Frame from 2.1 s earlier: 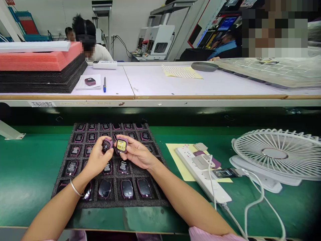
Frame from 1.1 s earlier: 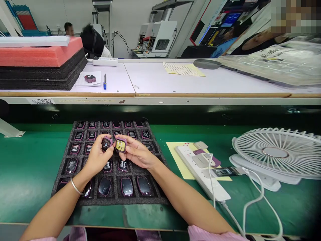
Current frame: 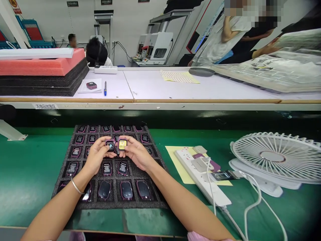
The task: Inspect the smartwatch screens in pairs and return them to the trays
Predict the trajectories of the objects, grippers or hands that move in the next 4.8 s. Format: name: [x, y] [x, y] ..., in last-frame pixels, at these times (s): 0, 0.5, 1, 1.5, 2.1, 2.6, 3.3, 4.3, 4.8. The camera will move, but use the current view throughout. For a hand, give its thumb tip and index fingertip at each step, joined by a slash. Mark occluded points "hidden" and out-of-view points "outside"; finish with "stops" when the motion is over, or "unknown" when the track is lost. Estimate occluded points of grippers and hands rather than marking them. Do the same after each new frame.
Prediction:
purple smartwatch: [110, 145] [112, 147] [112, 146] [112, 147] [113, 148] [114, 148] [112, 148] [106, 136] [101, 128]
purple smartwatch: [122, 145] [123, 146] [123, 146] [123, 146] [124, 146] [125, 146] [124, 146] [179, 235] [134, 123]
right hand: [122, 147]/[120, 138] [121, 148]/[119, 139] [121, 150]/[119, 139] [122, 150]/[119, 140] [124, 142]/[121, 140] [122, 146]/[121, 140] [122, 147]/[119, 140] outside/[154, 207] [135, 131]/[133, 114]

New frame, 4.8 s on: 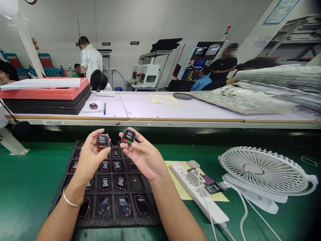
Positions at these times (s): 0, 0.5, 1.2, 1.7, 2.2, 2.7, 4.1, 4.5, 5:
purple smartwatch: [103, 141] [106, 139] [108, 141] [109, 141] [109, 141] [108, 141] [112, 143] stops
purple smartwatch: [129, 137] [124, 139] [121, 140] [121, 140] [120, 141] [120, 141] [123, 142] stops
left hand: [112, 147]/[104, 130] [110, 145]/[105, 131] [111, 146]/[109, 131] [111, 146]/[109, 132] [112, 147]/[109, 132] [111, 147]/[109, 131] [112, 146]/[112, 134] stops
right hand: [130, 143]/[128, 129] [127, 135]/[123, 132] [122, 148]/[120, 133] [122, 148]/[120, 132] [121, 148]/[119, 133] [120, 148]/[118, 134] [121, 144]/[120, 135] stops

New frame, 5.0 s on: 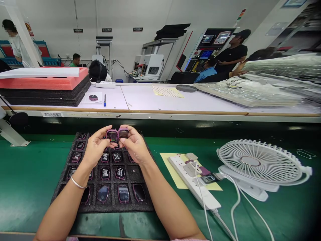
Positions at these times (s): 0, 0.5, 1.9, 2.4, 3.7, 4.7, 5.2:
purple smartwatch: [112, 135] [107, 114] [108, 139] [110, 142] [116, 200] [133, 153] [136, 171]
purple smartwatch: [123, 135] [121, 113] [120, 141] [121, 142] [207, 231] [149, 150] [151, 171]
left hand: [111, 140]/[112, 126] [108, 121]/[107, 103] [114, 144]/[110, 130] [113, 144]/[111, 133] [98, 212]/[98, 176] [135, 163]/[135, 150] [139, 181]/[136, 165]
right hand: [120, 138]/[121, 127] [124, 108]/[119, 104] [121, 144]/[117, 132] [120, 143]/[118, 134] [229, 210]/[197, 211] [146, 159]/[143, 141] [152, 177]/[143, 162]

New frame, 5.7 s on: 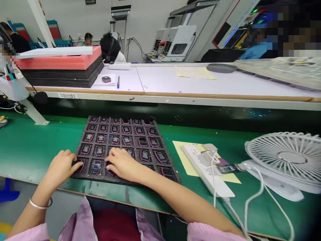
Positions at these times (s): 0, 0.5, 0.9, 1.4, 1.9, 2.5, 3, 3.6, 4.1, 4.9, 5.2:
purple smartwatch: [78, 165] [82, 147] [116, 114] [115, 123] stops
purple smartwatch: [96, 167] [100, 155] [127, 112] [127, 119] stops
left hand: [82, 160]/[77, 161] [86, 152]/[84, 145] [123, 116]/[121, 114] [120, 124]/[119, 116] stops
right hand: [107, 167]/[107, 162] [99, 158]/[99, 154] [130, 113]/[128, 108] [130, 121]/[125, 116] stops

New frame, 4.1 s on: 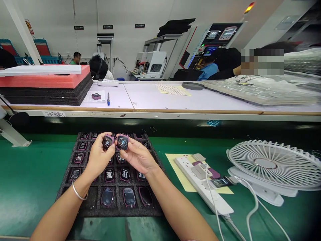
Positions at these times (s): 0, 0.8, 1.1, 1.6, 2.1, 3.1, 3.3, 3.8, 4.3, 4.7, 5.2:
purple smartwatch: [107, 142] [107, 141] [107, 142] [111, 141] [112, 141] [112, 141] [113, 141] [115, 144] stops
left hand: [114, 144]/[111, 135] [115, 144]/[112, 135] [115, 144]/[112, 135] [110, 135]/[111, 131] [113, 143]/[112, 133] [115, 144]/[113, 134] [114, 146]/[113, 133] [114, 139]/[115, 136] [115, 143]/[116, 136] stops
right hand: [127, 143]/[118, 136] [127, 144]/[117, 136] [126, 143]/[117, 137] [127, 135]/[121, 134] [124, 144]/[122, 134] [124, 146]/[122, 134] [124, 147]/[123, 131] [126, 138]/[124, 135] [124, 142]/[124, 136] stops

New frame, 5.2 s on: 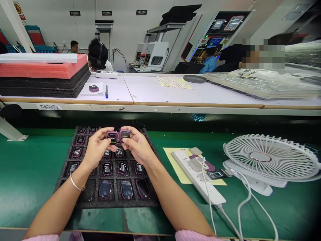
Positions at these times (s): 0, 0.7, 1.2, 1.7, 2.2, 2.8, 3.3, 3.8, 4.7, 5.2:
purple smartwatch: [112, 137] [112, 137] [139, 216] [91, 157] [110, 132] [110, 132] [111, 133] [111, 135] stops
purple smartwatch: [125, 136] [124, 136] [121, 141] [146, 184] [126, 132] [126, 133] [125, 134] stops
right hand: [121, 139]/[122, 130] [122, 140]/[121, 129] [120, 153]/[118, 132] [147, 209]/[133, 171] [129, 126]/[124, 124] [125, 137]/[124, 125] [124, 140]/[122, 126] [125, 143]/[122, 127] stops

